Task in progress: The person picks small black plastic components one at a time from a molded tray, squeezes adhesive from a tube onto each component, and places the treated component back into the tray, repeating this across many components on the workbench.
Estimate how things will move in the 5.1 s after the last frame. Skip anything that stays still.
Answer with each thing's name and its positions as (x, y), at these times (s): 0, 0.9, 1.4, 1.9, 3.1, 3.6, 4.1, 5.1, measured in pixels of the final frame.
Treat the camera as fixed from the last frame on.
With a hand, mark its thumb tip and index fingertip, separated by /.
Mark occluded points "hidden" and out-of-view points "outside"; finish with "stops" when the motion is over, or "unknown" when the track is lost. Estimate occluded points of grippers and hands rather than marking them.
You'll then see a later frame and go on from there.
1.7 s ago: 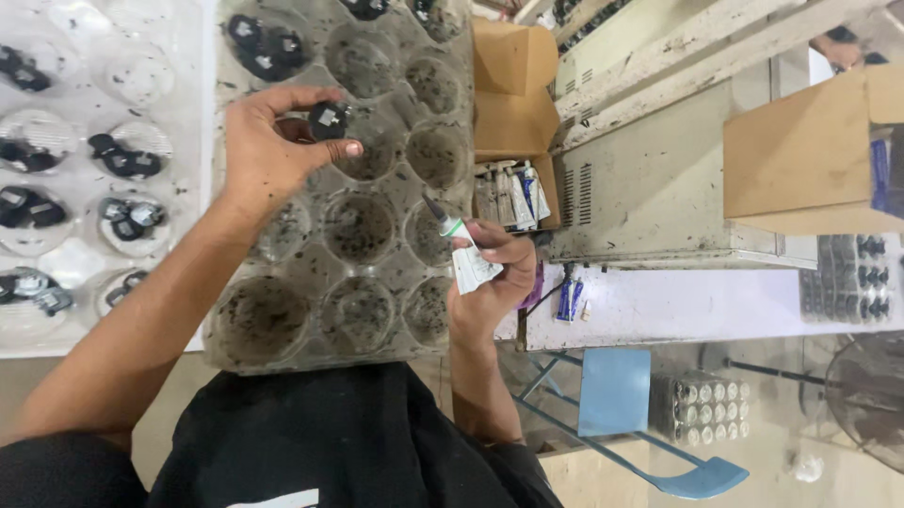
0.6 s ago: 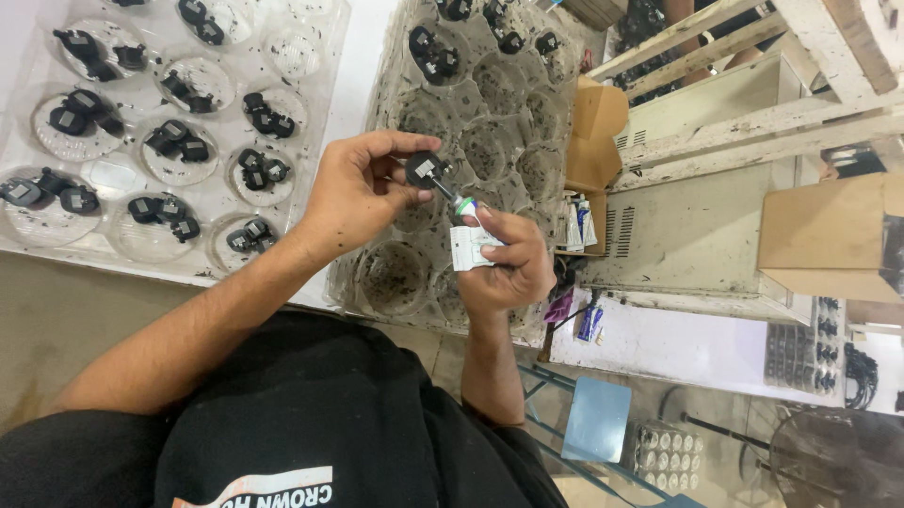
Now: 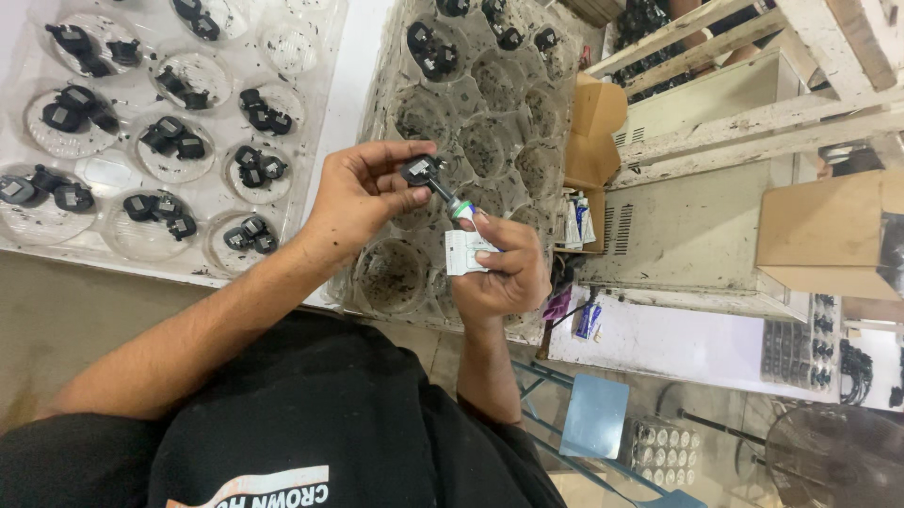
white and blue adhesive tube: (466, 240) (474, 237) (454, 248) (454, 252) (604, 330) (609, 329) (567, 296) hidden
small black plastic component: (420, 169) (413, 188) (413, 201) (411, 201) hidden hidden hidden hidden
left hand: (425, 195)/(431, 149) (402, 190)/(427, 174) (400, 198)/(430, 193) (393, 199)/(427, 198) (533, 117)/(532, 95) unknown
right hand: (467, 220)/(488, 258) (472, 219)/(490, 226) (444, 229)/(470, 237) (441, 234)/(468, 244) (610, 321)/(619, 328) (613, 322)/(622, 327) (562, 300)/(569, 294) (574, 206)/(590, 199)

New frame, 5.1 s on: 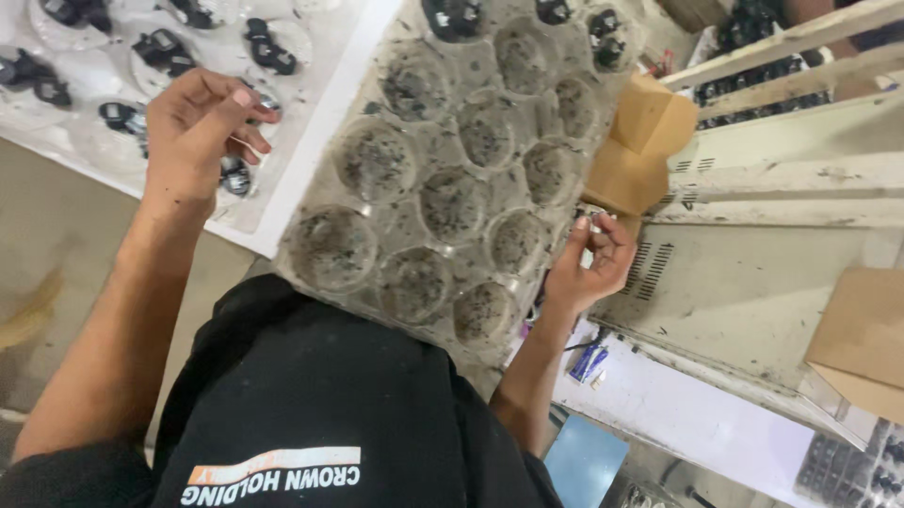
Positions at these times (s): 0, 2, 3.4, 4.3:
white and blue adhesive tube: hidden (594, 378) (555, 348) (542, 347)
left hand: (241, 96)/(243, 98) (267, 226)/(253, 199) (488, 275)/(498, 237) (486, 275)/(506, 237)
right hand: (584, 222)/(604, 219) (594, 373)/(596, 377) (544, 321)/(565, 323) (533, 317)/(556, 333)

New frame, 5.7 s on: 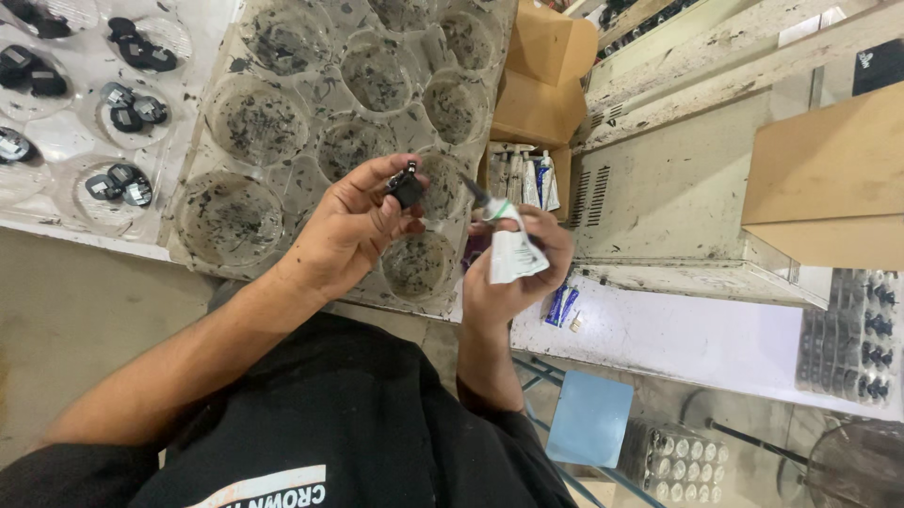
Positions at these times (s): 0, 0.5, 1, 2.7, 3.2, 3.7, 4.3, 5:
white and blue adhesive tube: (511, 246) (476, 260) (456, 257) (497, 249) (423, 158) (320, 141) (315, 137) (253, 142)
small black plastic component: (405, 188) (408, 195) (415, 204) outside stops
small black plastic component: hidden hidden hidden hidden outside (3, 140) outside (185, 52)
left hand: (396, 202)/(410, 163) (384, 198)/(426, 187) (395, 197)/(433, 191) unknown
right hand: (496, 223)/(523, 222) (467, 235)/(491, 246) (443, 237)/(473, 245) (496, 248)/(516, 236) (413, 158)/(423, 137) (310, 142)/(324, 119) (304, 135)/(314, 116) (267, 117)/(253, 97)

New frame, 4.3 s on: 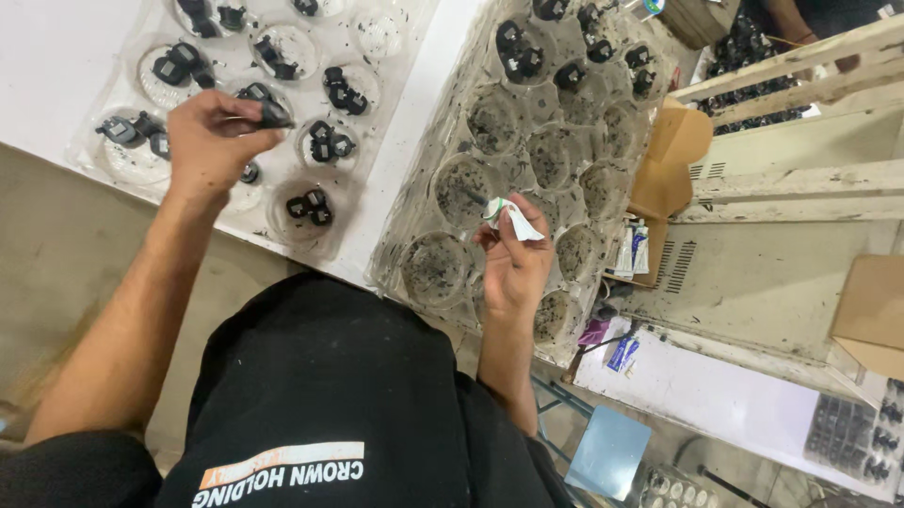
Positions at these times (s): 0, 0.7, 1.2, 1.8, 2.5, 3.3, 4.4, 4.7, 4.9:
white and blue adhesive tube: (514, 219) (535, 256) (536, 260) (531, 264) (558, 268) (508, 273) (603, 329) (619, 326) (627, 310)
small black plastic component: (273, 116) (486, 172) (483, 184) (479, 183) (483, 202) (479, 217) (584, 107) (577, 118) (581, 117)
left hand: (280, 136)/(262, 109) (484, 191)/(495, 150) (480, 208)/(493, 163) (479, 207)/(489, 163) (473, 216)/(485, 179) (462, 215)/(492, 212) (563, 120)/(578, 89) (557, 125)/(588, 99) (564, 117)/(577, 88)
right hand: (507, 217)/(515, 201) (540, 234)/(554, 231) (526, 231)/(546, 236) (523, 234)/(542, 243) (548, 245)/(567, 246) (504, 251)/(525, 263) (606, 309)/(619, 321) (624, 313)/(637, 321) (636, 305)/(647, 302)

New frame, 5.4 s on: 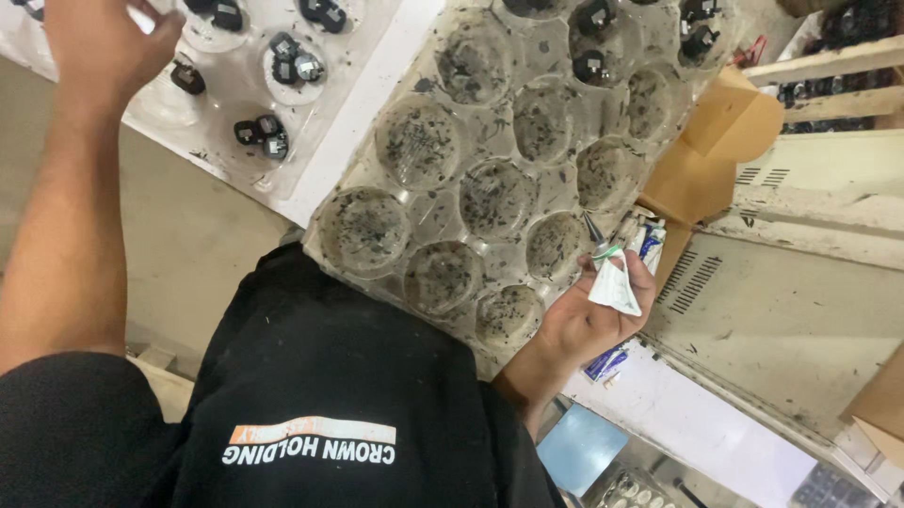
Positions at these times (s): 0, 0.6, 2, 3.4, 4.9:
white and blue adhesive tube: (612, 279) (564, 256) (517, 323) (550, 277) (565, 336)
small black plastic component: (186, 78) (179, 68) (496, 214) (510, 206) (521, 87)
right hand: (610, 279)/(637, 262) (577, 248)/(586, 254) (502, 310)/(540, 340) (557, 255)/(578, 288) (573, 312)/(587, 353)

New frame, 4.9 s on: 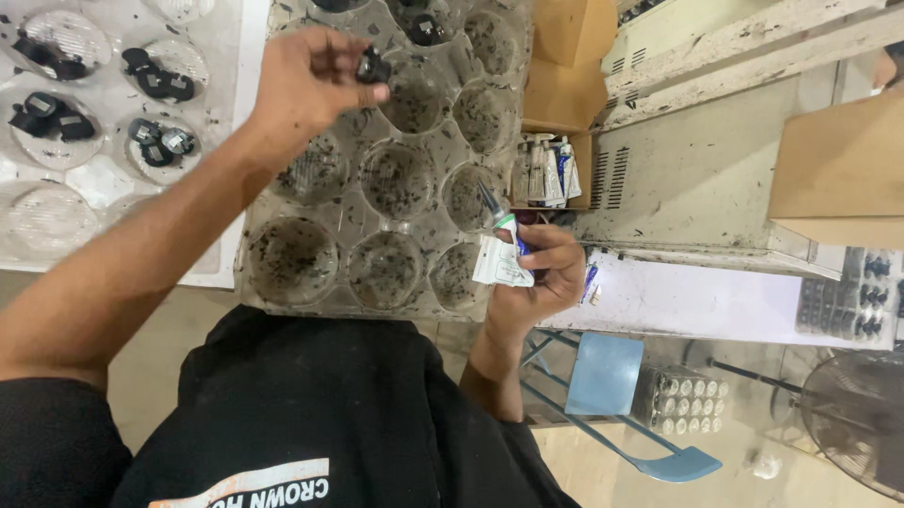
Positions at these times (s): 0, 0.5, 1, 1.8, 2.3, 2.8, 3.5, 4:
white and blue adhesive tube: (503, 254) (501, 265) (544, 249) (405, 212) (384, 186) (368, 199) (356, 186) (358, 183)
right hand: (500, 231)/(526, 258) (503, 251)/(523, 266) (539, 236)/(555, 243) (401, 209)/(422, 210) (400, 197)/(407, 174) (373, 209)/(378, 199) (370, 216)/(391, 222) (374, 210)/(392, 217)

